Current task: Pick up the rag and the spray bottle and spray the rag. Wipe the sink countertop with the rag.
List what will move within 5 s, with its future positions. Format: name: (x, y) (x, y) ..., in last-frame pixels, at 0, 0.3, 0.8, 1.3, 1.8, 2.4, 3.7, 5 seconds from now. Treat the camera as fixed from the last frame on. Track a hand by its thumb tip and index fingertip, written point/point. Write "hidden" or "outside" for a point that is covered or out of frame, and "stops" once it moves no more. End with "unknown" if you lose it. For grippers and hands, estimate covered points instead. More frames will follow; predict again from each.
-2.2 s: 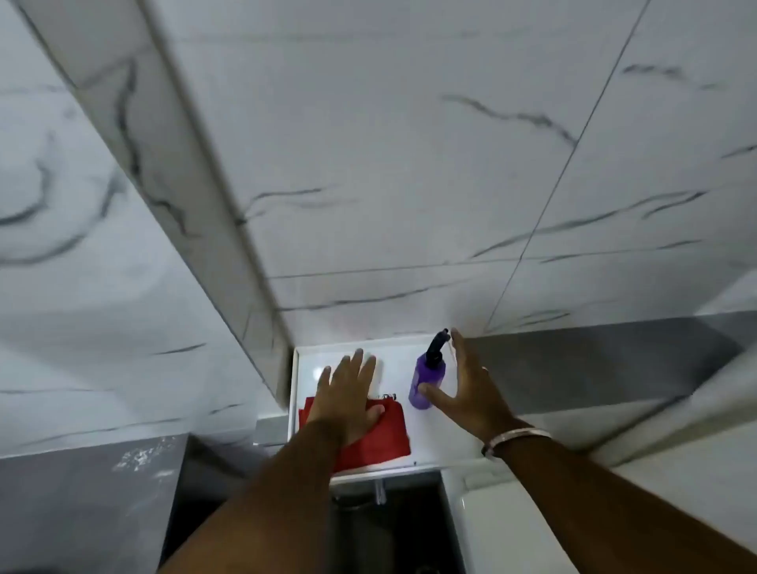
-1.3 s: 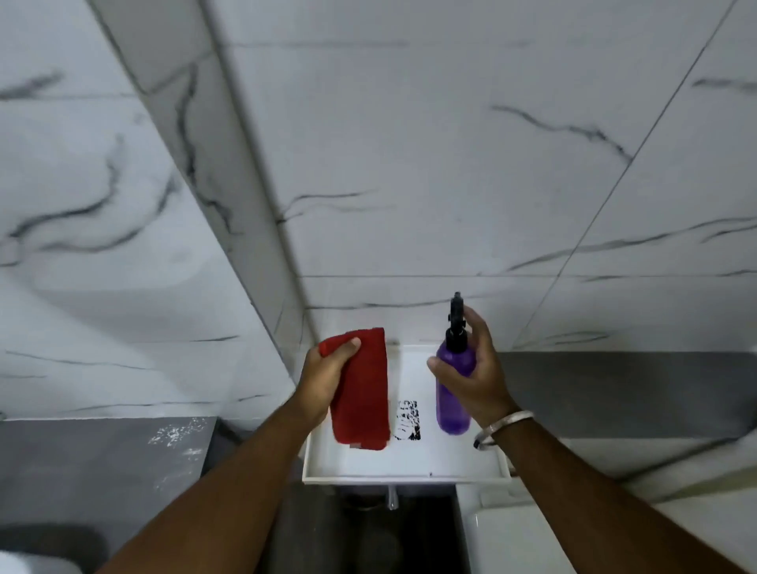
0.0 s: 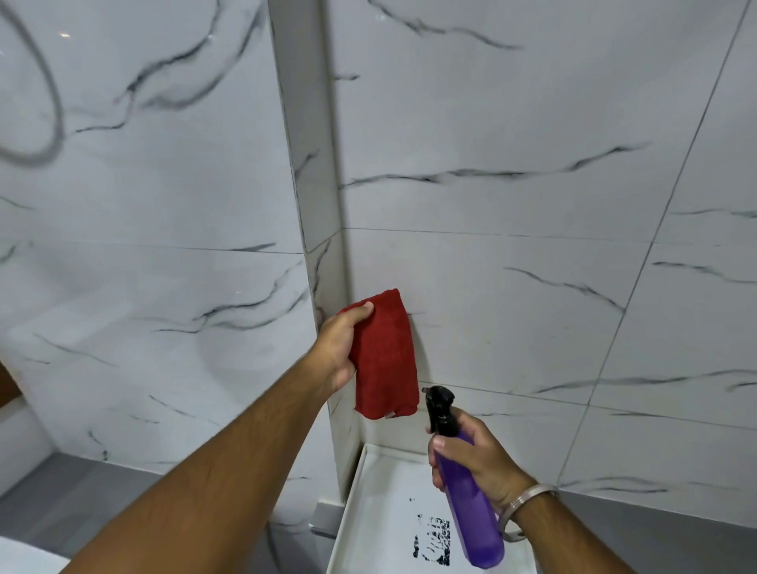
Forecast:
red rag: (383, 355) (381, 357) (378, 368) (361, 411) (299, 447) (183, 506) (207, 526) (192, 559)
purple spray bottle: (465, 485) (456, 436) (467, 484) (491, 525) (503, 532) (503, 532) hidden hidden
left hand: (374, 307)/(382, 312) (372, 307)/(382, 312) (366, 322)/(374, 324) (348, 371)/(355, 371) (280, 404)/(298, 401) (140, 497)/(148, 487) (109, 489)/(120, 477) (116, 494)/(100, 455)
right hand: (429, 442)/(426, 425) (425, 392)/(418, 379) (440, 438)/(439, 421) (466, 494)/(476, 494) (349, 519)/(369, 502) (218, 489)/(217, 473) (211, 551)/(187, 539) outside

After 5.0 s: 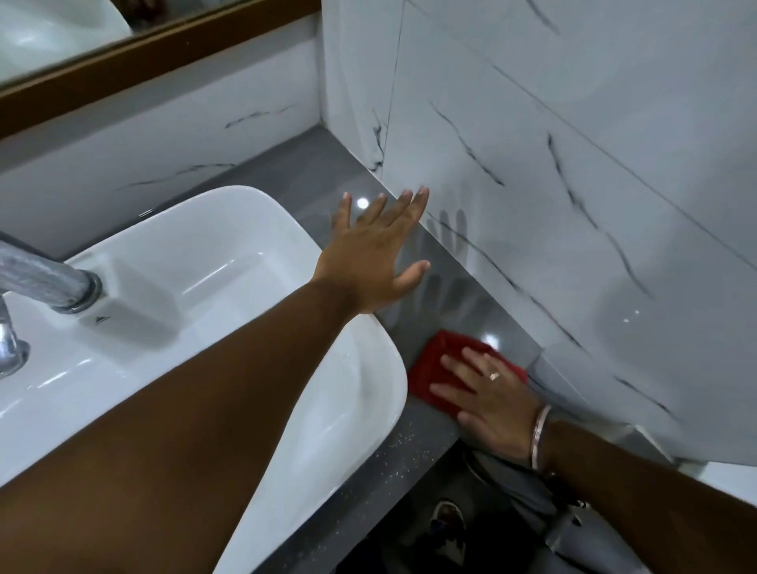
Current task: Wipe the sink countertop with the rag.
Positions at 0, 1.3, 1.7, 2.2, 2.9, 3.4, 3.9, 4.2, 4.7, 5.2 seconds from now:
red rag: (459, 373) (452, 391) (369, 468) outside outside (448, 419) (358, 483) (460, 380) outside outside
left hand: (425, 260)/(419, 191) outside outside/(28, 573) outside outside/(26, 569) outside/(33, 564) outside/(37, 568) outside/(40, 567) outside unknown
right hand: (453, 414)/(430, 381) (409, 438)/(411, 396) (380, 494)/(360, 452) outside outside (414, 429)/(430, 392) (369, 522)/(351, 472) (427, 408)/(437, 367) outside outside

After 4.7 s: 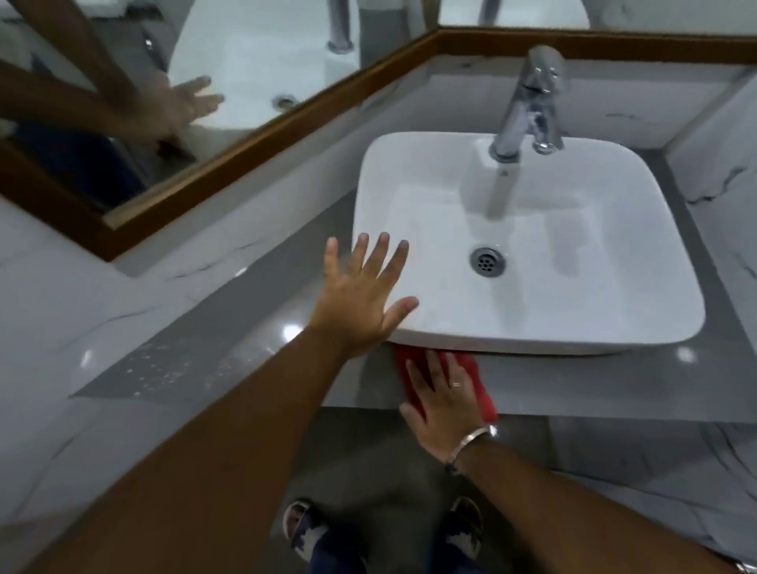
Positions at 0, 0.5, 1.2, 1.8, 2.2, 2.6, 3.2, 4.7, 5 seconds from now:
red rag: (441, 379) (361, 341) (284, 332) (202, 367) (207, 351) (225, 335) (182, 377) (285, 357) (277, 342)
left hand: (398, 302)/(387, 249) outside outside outside outside outside outside (66, 344)/(25, 285) (253, 385)/(263, 352)
right hand: (407, 406)/(416, 361) (337, 367)/(338, 335) (258, 371)/(251, 339) (216, 410)/(191, 380) (199, 393)/(175, 367) (237, 371)/(202, 344) (208, 406)/(175, 387) (301, 415)/(290, 370) (300, 361)/(299, 351)

